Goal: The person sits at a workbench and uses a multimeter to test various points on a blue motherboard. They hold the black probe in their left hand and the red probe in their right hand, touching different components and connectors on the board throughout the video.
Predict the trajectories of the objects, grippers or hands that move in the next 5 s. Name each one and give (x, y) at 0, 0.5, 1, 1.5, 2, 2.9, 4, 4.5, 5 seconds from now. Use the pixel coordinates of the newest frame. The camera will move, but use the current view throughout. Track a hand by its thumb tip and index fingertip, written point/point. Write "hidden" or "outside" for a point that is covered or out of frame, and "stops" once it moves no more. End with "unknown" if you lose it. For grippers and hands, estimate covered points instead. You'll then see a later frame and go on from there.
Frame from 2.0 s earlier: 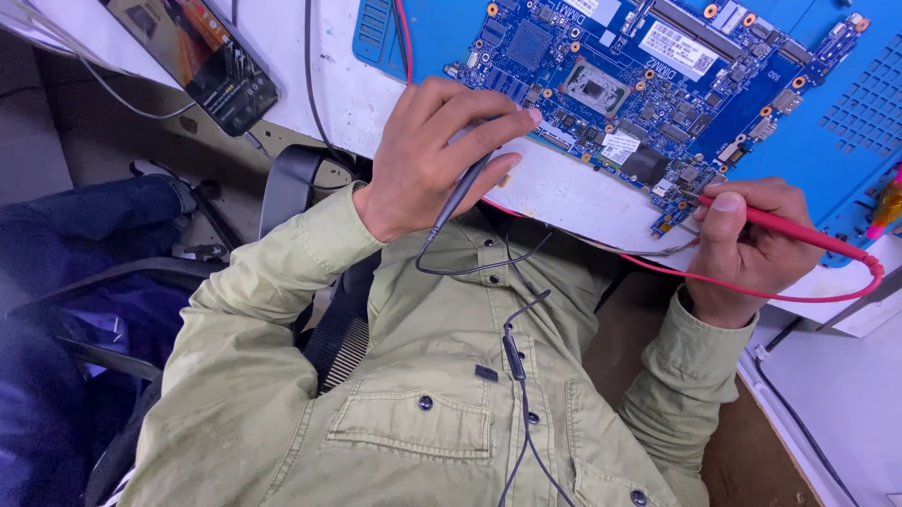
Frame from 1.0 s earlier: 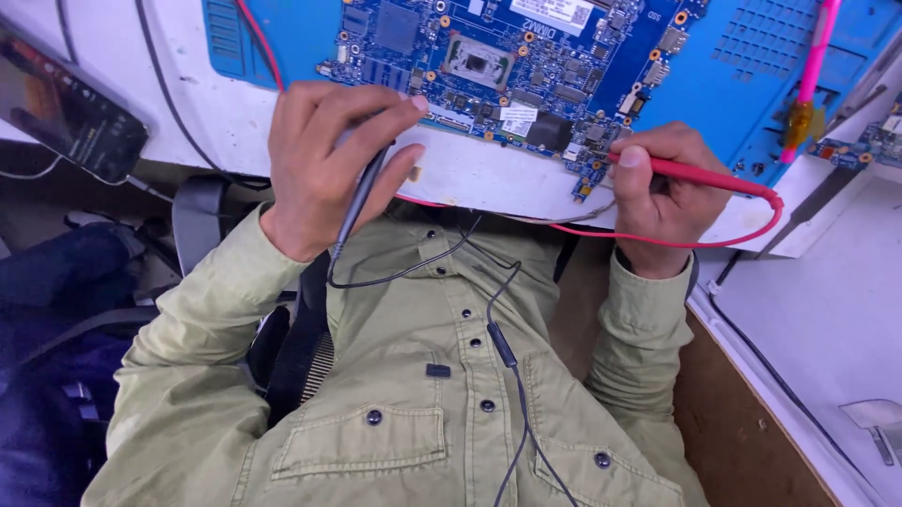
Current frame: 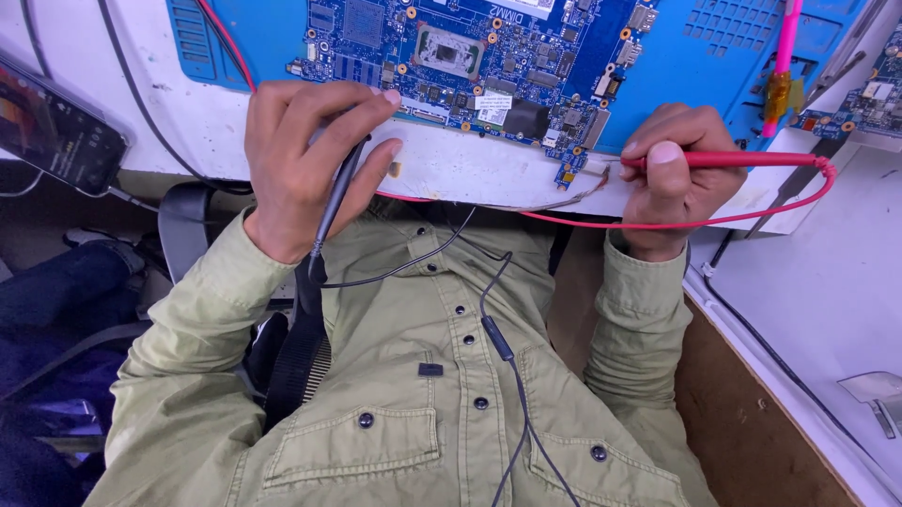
red multimeter probe: (712, 159) (707, 159) (702, 160) (694, 160) (687, 154) (669, 159) stops
right hand: (663, 137)/(639, 148) (656, 135)/(632, 146) (656, 136)/(627, 141) (643, 134)/(621, 135) (639, 129)/(640, 121) (613, 128)/(623, 134) (612, 122)/(628, 125) stops

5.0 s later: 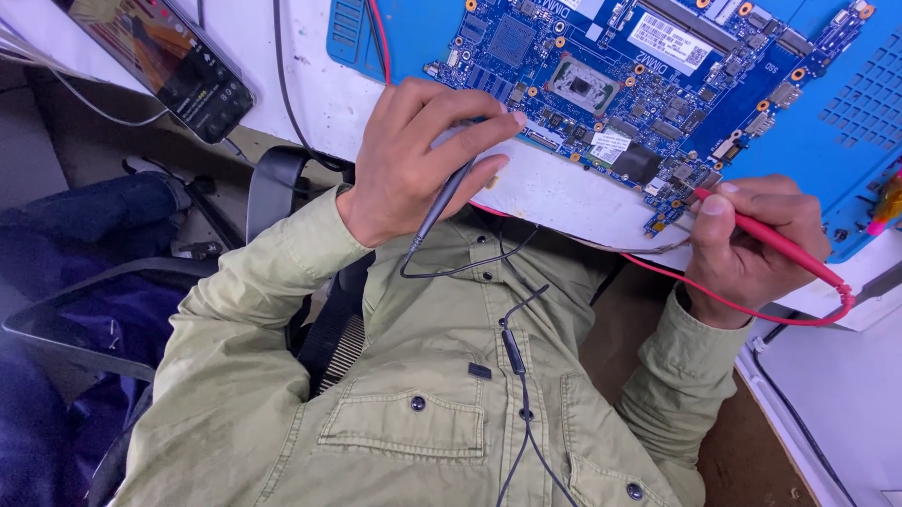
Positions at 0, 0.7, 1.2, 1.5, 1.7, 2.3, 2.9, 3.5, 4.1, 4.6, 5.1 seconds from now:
red multimeter probe: (769, 238) (768, 237) (767, 235) (767, 236) (768, 235) (791, 236) (781, 233) stops
right hand: (718, 192)/(733, 199) (717, 191)/(733, 199) (715, 191)/(730, 199) (715, 193)/(729, 200) (716, 193)/(731, 200) (748, 203)/(738, 197) (728, 195)/(727, 201) stops

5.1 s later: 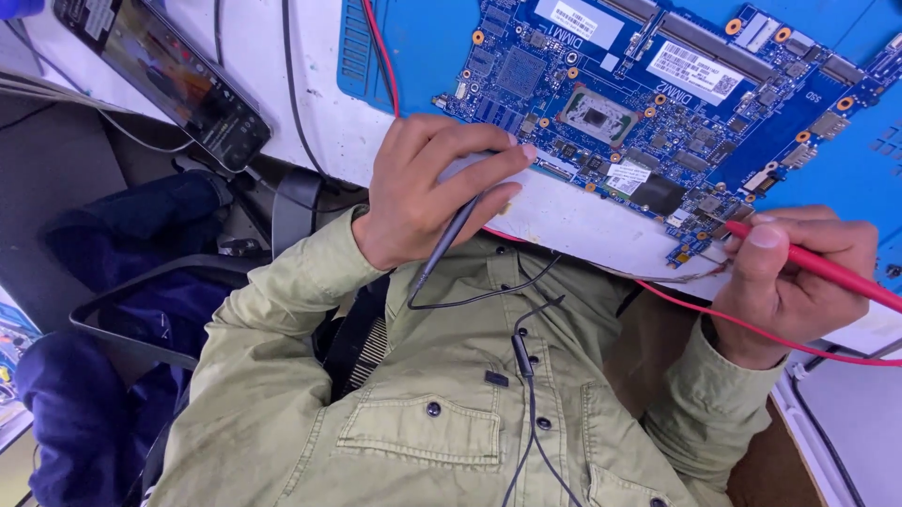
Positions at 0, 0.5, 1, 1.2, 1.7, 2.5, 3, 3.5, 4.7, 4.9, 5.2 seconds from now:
red multimeter probe: (817, 265) (816, 265) (817, 265) (819, 265) (826, 275) (836, 288) (838, 318) (795, 310) (780, 304) (780, 302) (771, 304)
black multimeter probe: (450, 234) (451, 233) (451, 232) (451, 233) (463, 233) (472, 221) (474, 221) (481, 215) (480, 220) (480, 222) (463, 231)
left hand: (519, 184)/(527, 152) (519, 185)/(527, 153) (521, 184)/(529, 153) (521, 186)/(530, 154) (537, 187)/(539, 155) (530, 176)/(533, 149) (528, 182)/(534, 152) (532, 181)/(535, 148) (540, 174)/(542, 145) (544, 175)/(546, 144) (536, 183)/(541, 153)
right hand: (762, 223)/(764, 230) (764, 222)/(764, 228) (764, 221)/(762, 229) (764, 224)/(764, 229) (772, 232)/(764, 232) (780, 238)/(780, 241) (802, 284)/(811, 265) (757, 270)/(766, 249) (744, 260)/(748, 244) (742, 258)/(747, 241) (734, 262)/(747, 248)

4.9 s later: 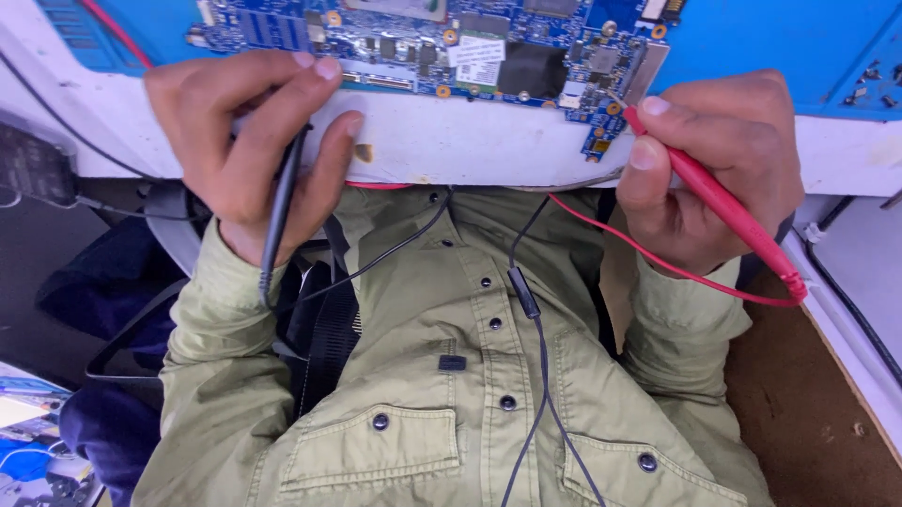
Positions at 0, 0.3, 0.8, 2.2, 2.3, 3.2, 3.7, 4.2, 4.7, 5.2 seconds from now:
red multimeter probe: (710, 190) (706, 194) (708, 188) (687, 203) (684, 198) (713, 210) (763, 170) (743, 156) (740, 151) (752, 148)
black multimeter probe: (282, 201) (277, 216) (276, 218) (271, 224) (273, 229) (276, 224) (277, 219) (276, 215) (276, 233) (279, 229)
left hand: (351, 111)/(330, 68) (343, 126)/(323, 84) (330, 133)/(312, 88) (330, 128)/(319, 86) (333, 142)/(310, 91) (342, 131)/(325, 89) (348, 135)/(331, 83) (351, 133)/(330, 83) (334, 137)/(310, 97) (335, 134)/(317, 92)
right hand: (650, 144)/(657, 116) (647, 151)/(666, 125) (650, 142)/(674, 125) (630, 155)/(647, 134) (630, 155)/(654, 136) (659, 175)/(675, 147) (685, 120)/(679, 114) (668, 106)/(668, 111) (663, 112)/(675, 98) (676, 101)/(683, 97)

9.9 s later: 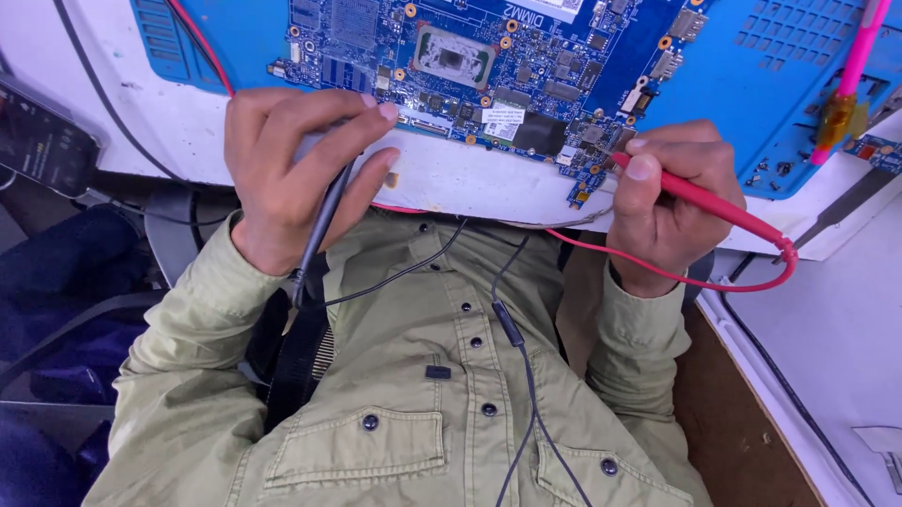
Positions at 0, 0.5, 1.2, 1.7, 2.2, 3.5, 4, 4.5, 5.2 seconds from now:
red multimeter probe: (700, 197) (696, 198) (699, 191) (698, 189) (699, 190) (676, 213) (675, 219) (644, 240) (653, 233)
right hand: (643, 155)/(642, 158) (642, 155)/(636, 159) (641, 150)/(642, 154) (642, 151)/(645, 155) (642, 150)/(642, 157) (623, 167)/(628, 159) (625, 178)/(646, 161) (612, 195)/(637, 188) (612, 186)/(641, 184)

